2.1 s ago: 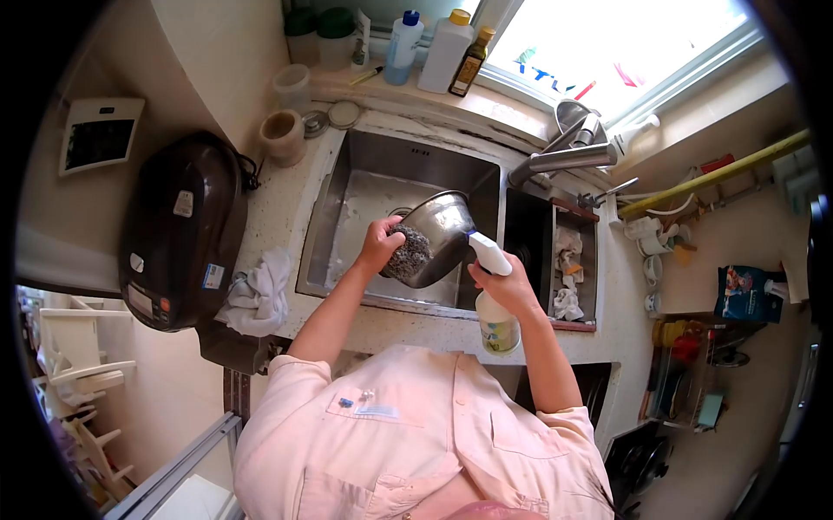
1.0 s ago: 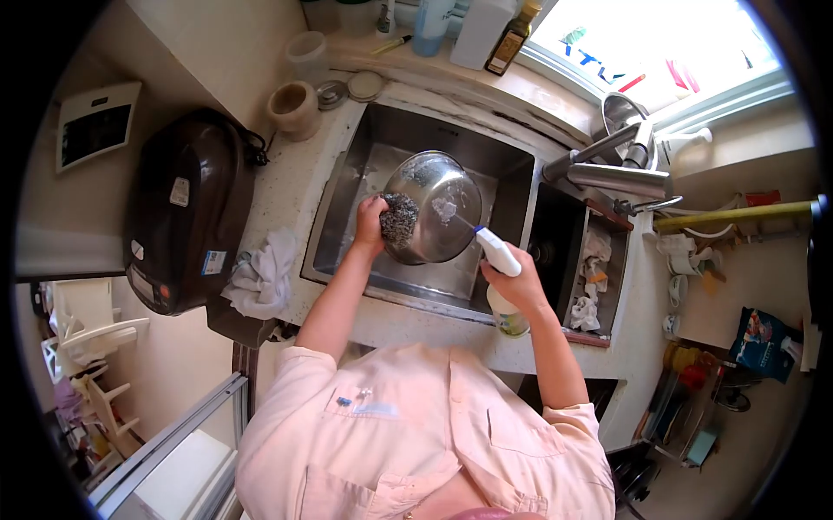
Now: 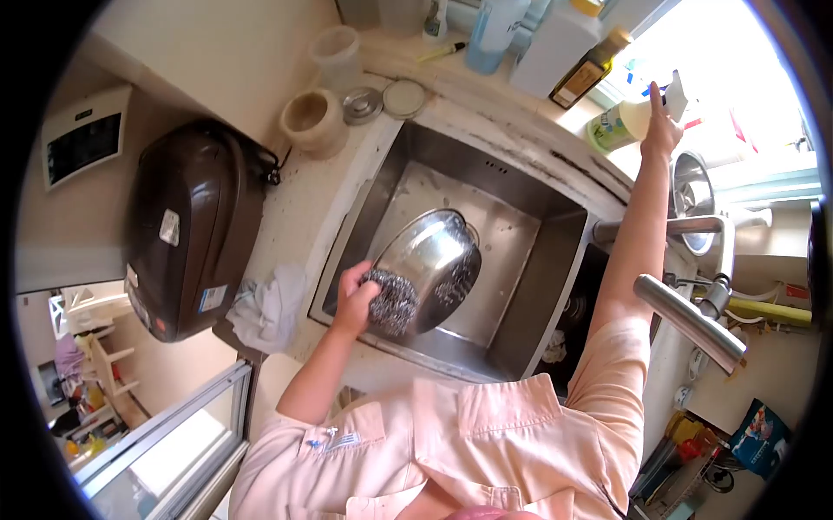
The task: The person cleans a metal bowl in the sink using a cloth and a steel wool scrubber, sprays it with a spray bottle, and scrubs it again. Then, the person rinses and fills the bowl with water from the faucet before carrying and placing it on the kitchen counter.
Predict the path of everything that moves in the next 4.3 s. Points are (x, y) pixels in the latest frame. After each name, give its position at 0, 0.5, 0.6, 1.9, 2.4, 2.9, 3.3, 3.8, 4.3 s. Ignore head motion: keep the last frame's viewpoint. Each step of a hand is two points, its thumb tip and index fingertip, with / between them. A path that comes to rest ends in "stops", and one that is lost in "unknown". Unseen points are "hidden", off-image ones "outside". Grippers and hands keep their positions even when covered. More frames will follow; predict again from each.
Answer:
stainless steel bowl: (424, 270) (457, 269) (460, 272) (498, 347) (450, 390) (450, 387) (450, 383) (445, 388) (464, 377)
steel wool scrubber: (391, 299) (422, 294) (426, 299) (459, 394) (499, 369) (502, 371) (481, 386) (487, 394) (445, 411)
left hand: (375, 283)/(381, 267) (402, 267)/(414, 267) (401, 262)/(419, 269) (431, 350)/(428, 363) (424, 382)/(418, 384) (425, 373)/(414, 377) (421, 368)/(417, 372) (407, 368)/(403, 378) (403, 368)/(399, 379)
right hand: (651, 89)/(664, 99) (422, 321)/(430, 287) (430, 326)/(439, 298) (472, 389)/(485, 376) (485, 371)/(503, 354) (477, 374)/(504, 357) (462, 387)/(488, 370) (468, 399)/(481, 384) (479, 400)/(490, 390)

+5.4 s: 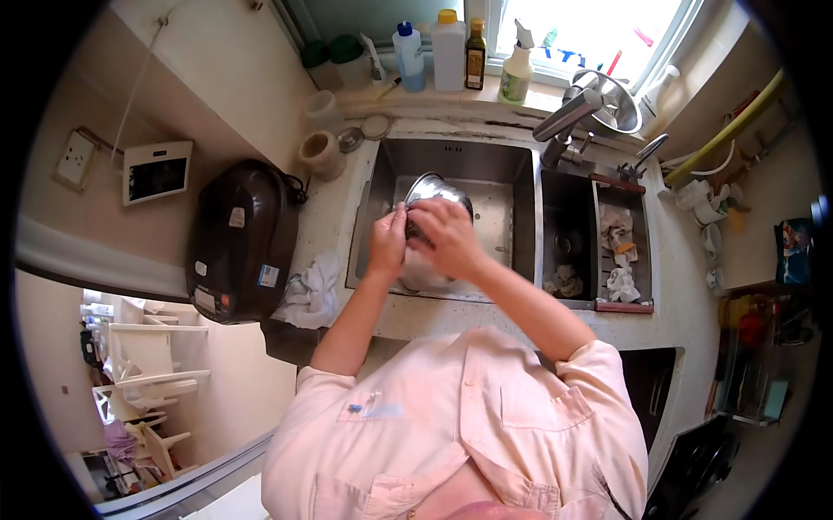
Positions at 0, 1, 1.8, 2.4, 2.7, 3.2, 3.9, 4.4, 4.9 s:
stainless steel bowl: (435, 227) (465, 228) (461, 225) (458, 220) (459, 218) (448, 228) (463, 224) (470, 214) (471, 216)
steel wool scrubber: (416, 226) (508, 183) (451, 217) (439, 221) (438, 221) (458, 199) (502, 185) (505, 184) (473, 222)
left hand: (401, 204)/(417, 221) (431, 197)/(432, 220) (406, 189)/(433, 212) (408, 197)/(426, 223) (410, 199)/(427, 224) (414, 201)/(427, 227) (411, 204)/(421, 224) (434, 198)/(430, 220) (440, 203)/(438, 225)
right hand: (420, 228)/(421, 205) (501, 174)/(501, 170) (449, 213)/(450, 205) (448, 204)/(450, 199) (447, 207)/(449, 199) (445, 204)/(452, 189) (494, 176)/(491, 172) (497, 178)/(501, 171) (474, 204)/(480, 198)

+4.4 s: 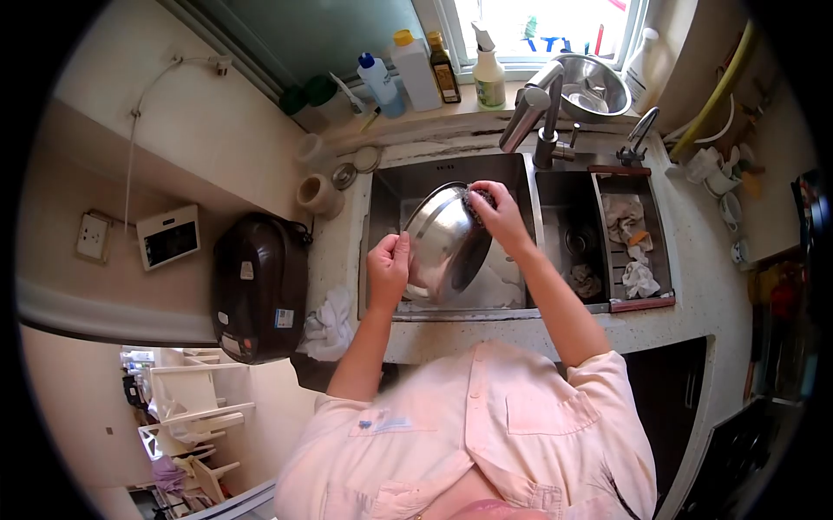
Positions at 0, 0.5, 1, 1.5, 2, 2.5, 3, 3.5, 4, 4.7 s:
stainless steel bowl: (446, 243) (445, 246) (437, 253) (431, 255) (432, 255) (435, 260) (435, 249) (427, 247) (433, 255) (420, 260)
steel wool scrubber: (480, 204) (444, 254) (451, 231) (440, 223) (447, 219) (441, 234) (424, 255) (432, 233) (425, 236) (419, 245)
left hand: (405, 234)/(407, 256) (411, 239)/(414, 260) (410, 243)/(413, 262) (389, 238)/(402, 262) (390, 238)/(400, 264) (397, 238)/(406, 261) (394, 236)/(402, 259) (390, 237)/(399, 259) stops
right hand: (470, 200)/(474, 191) (443, 236)/(447, 229) (439, 229)/(444, 222) (428, 220)/(431, 212) (438, 221)/(445, 202) (435, 237)/(434, 223) (425, 255)/(423, 240) (428, 241)/(430, 223) (420, 244)/(421, 229) (420, 248)/(419, 235)

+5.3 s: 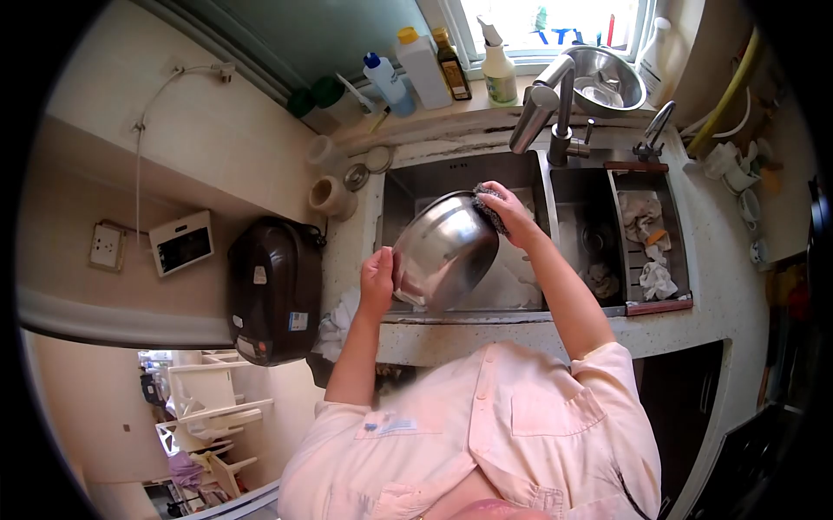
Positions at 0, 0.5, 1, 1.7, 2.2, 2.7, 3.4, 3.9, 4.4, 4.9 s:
stainless steel bowl: (446, 251) (453, 256) (448, 254) (439, 257) (437, 259) (452, 254) (450, 248) (443, 259) (443, 247) (440, 230)
steel wool scrubber: (488, 204) (472, 216) (439, 253) (442, 235) (447, 227) (488, 204) (471, 210) (445, 216) (428, 244) (417, 252)
left hand: (388, 247)/(401, 264) (423, 232)/(430, 252) (409, 237)/(417, 258) (408, 244)/(415, 263) (409, 243)/(415, 260) (401, 244)/(411, 261) (420, 233)/(424, 253) (404, 235)/(419, 253) (395, 230)/(411, 249) (391, 226)/(408, 248)
right hand: (481, 196)/(477, 191) (464, 214)/(468, 204) (439, 245)/(435, 230) (439, 240)/(438, 228) (441, 237)/(440, 224) (475, 200)/(473, 193) (458, 216)/(466, 202) (432, 228)/(437, 212) (426, 241)/(427, 230) (419, 244)/(417, 232)

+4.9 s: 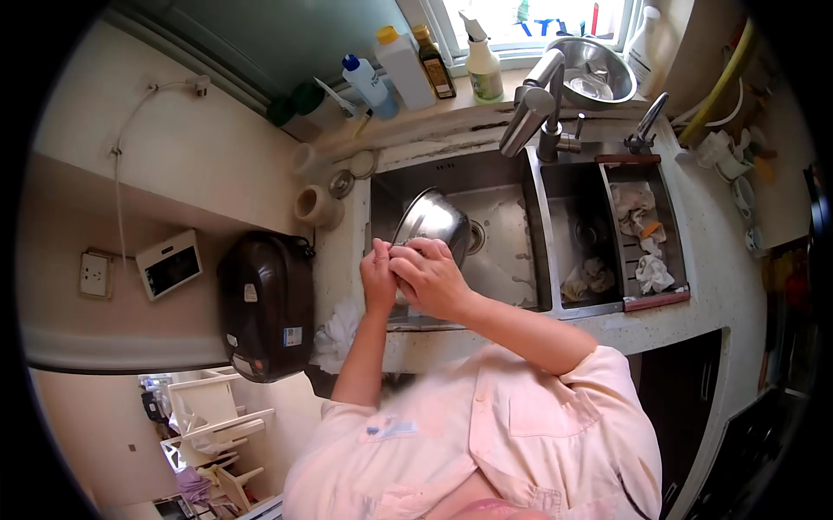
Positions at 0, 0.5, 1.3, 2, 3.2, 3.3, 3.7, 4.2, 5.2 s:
stainless steel bowl: (431, 240) (432, 255) (465, 251) (456, 272) (441, 233) (445, 230) (437, 212) (441, 236) (471, 275)
steel wool scrubber: (407, 266) (483, 212) (425, 249) (505, 217) (494, 170) (503, 179) (496, 236) (506, 254) (479, 199)
left hand: (380, 240)/(398, 261) (368, 247)/(387, 254) (390, 227)/(420, 236) (399, 223)/(411, 227) (370, 212)/(392, 211) (368, 216)/(391, 210) (375, 233)/(389, 222) (376, 224)/(396, 221) (429, 211)/(439, 225)
right hand: (410, 257)/(406, 245) (470, 198)/(468, 200) (417, 275)/(409, 255) (497, 211)/(490, 209) (479, 169)/(478, 166) (491, 171)/(488, 171) (491, 222)/(485, 221) (502, 244)/(501, 235) (482, 206)/(477, 199)

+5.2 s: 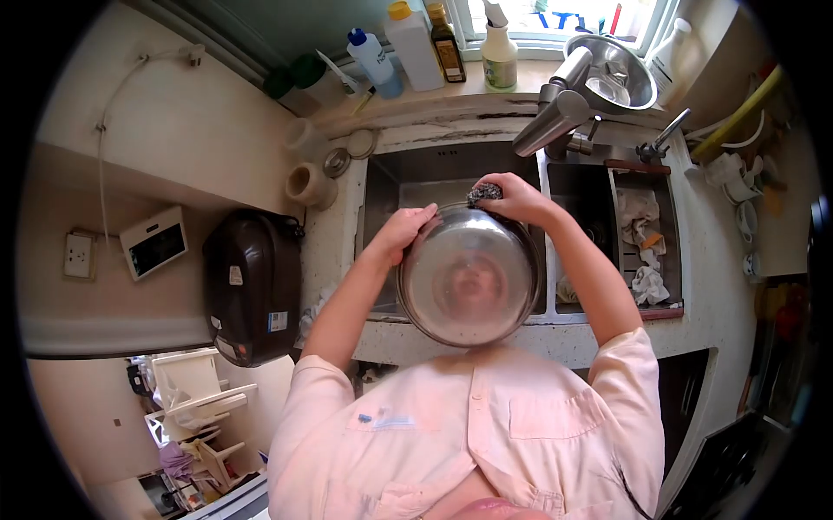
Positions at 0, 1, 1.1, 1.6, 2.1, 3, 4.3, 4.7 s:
stainless steel bowl: (469, 274) (449, 206) (435, 201) (451, 220) (468, 250) (500, 222) (507, 214) (505, 209)
steel wool scrubber: (484, 195) (519, 218) (502, 238) (473, 186) (640, 254) hidden hidden hidden
left hand: (430, 203)/(439, 219) (378, 189)/(395, 191) (367, 192)/(386, 191) (407, 198)/(424, 211) (456, 242)/(444, 252) (474, 189)/(480, 194) (481, 180)/(489, 186) (482, 175)/(490, 180)
right hand: (486, 203)/(482, 194) (513, 205)/(509, 202) (507, 216)/(507, 214) (466, 195)/(471, 176) (643, 241)/(652, 236) (587, 126)/(581, 135) (587, 129)/(583, 139) (590, 129)/(584, 142)

